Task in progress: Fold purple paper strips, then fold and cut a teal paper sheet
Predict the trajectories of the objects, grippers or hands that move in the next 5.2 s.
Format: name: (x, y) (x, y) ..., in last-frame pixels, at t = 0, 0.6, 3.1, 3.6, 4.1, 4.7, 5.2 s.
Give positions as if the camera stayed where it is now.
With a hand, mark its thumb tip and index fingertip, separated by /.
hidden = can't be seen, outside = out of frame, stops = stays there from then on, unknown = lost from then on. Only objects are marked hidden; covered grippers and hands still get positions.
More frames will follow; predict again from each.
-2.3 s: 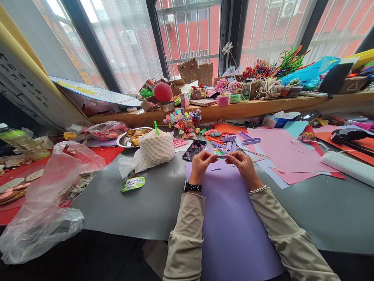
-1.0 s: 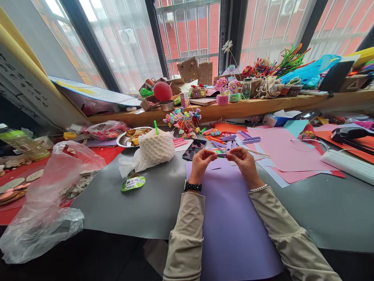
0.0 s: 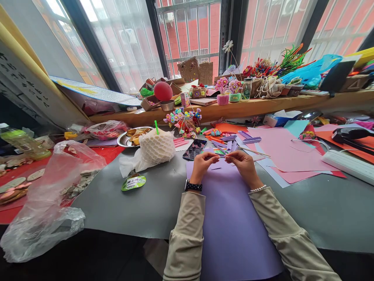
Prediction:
small purple paper piece: (216, 165) (216, 165) (216, 165) (216, 165) (216, 165) (217, 151) (216, 150)
right hand: (227, 157)/(227, 157) (229, 156)/(229, 155) (219, 166)/(218, 158) (219, 166)/(219, 158) (219, 167)/(219, 161) (221, 162)/(219, 161) (227, 151)/(223, 150)

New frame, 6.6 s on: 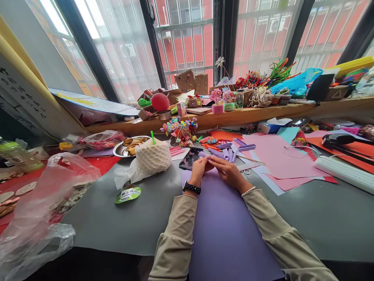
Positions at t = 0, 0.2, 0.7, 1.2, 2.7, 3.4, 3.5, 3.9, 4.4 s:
small purple paper piece: (210, 160) (214, 162) (224, 169) (225, 172) (227, 172) (226, 171) (222, 165) (219, 163) (218, 162)
left hand: (210, 156)/(212, 160) (214, 158)/(215, 161) (224, 168)/(224, 173) (225, 169)/(224, 172) (228, 172)/(226, 174) (226, 169)/(223, 172) (223, 165)/(220, 168) (219, 162)/(217, 165) (218, 161)/(218, 162)
right hand: (218, 168)/(208, 161) (219, 163)/(214, 160) (222, 161)/(220, 165) (222, 160)/(221, 163) (224, 158)/(223, 166) (222, 159)/(221, 162) (221, 160)/(220, 161) stops

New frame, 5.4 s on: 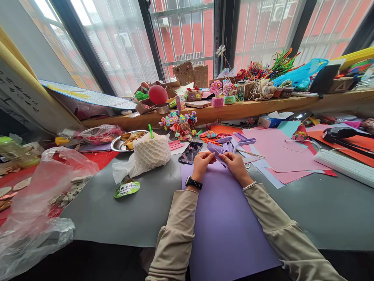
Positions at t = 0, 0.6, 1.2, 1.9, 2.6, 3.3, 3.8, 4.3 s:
left hand: (215, 153)/(215, 156) (214, 153)/(213, 154) (215, 154)/(214, 156) (216, 153)/(214, 158) (212, 152)/(207, 145) (217, 156)/(217, 157) stops

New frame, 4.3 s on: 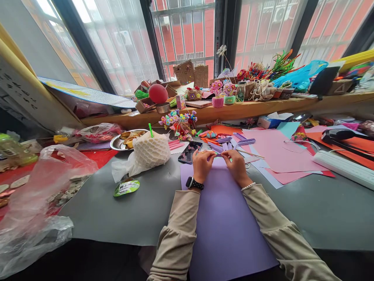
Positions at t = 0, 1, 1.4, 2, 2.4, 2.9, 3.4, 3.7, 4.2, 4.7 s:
left hand: (215, 155)/(216, 155) (207, 152)/(209, 152) (207, 152)/(209, 153) (217, 156)/(217, 155) (210, 153)/(210, 154) stops
right hand: (222, 155)/(220, 156) (229, 151)/(227, 153) (229, 152)/(227, 152) (219, 157)/(218, 155) (226, 152)/(225, 151) (231, 150)/(230, 147) (222, 155)/(220, 154) (221, 154)/(220, 154) (221, 155)/(219, 155) (226, 153)/(223, 153)

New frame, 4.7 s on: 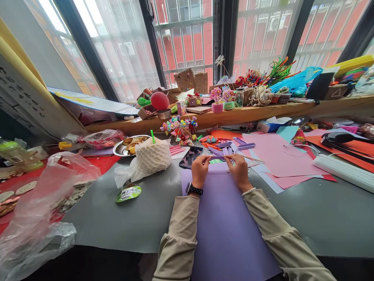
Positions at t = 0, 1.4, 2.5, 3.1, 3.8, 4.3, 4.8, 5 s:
left hand: (210, 158)/(212, 157) (210, 158)/(211, 158) (212, 159)/(213, 159) (210, 158)/(212, 159) (218, 162)/(217, 158) (221, 163)/(220, 160) stops

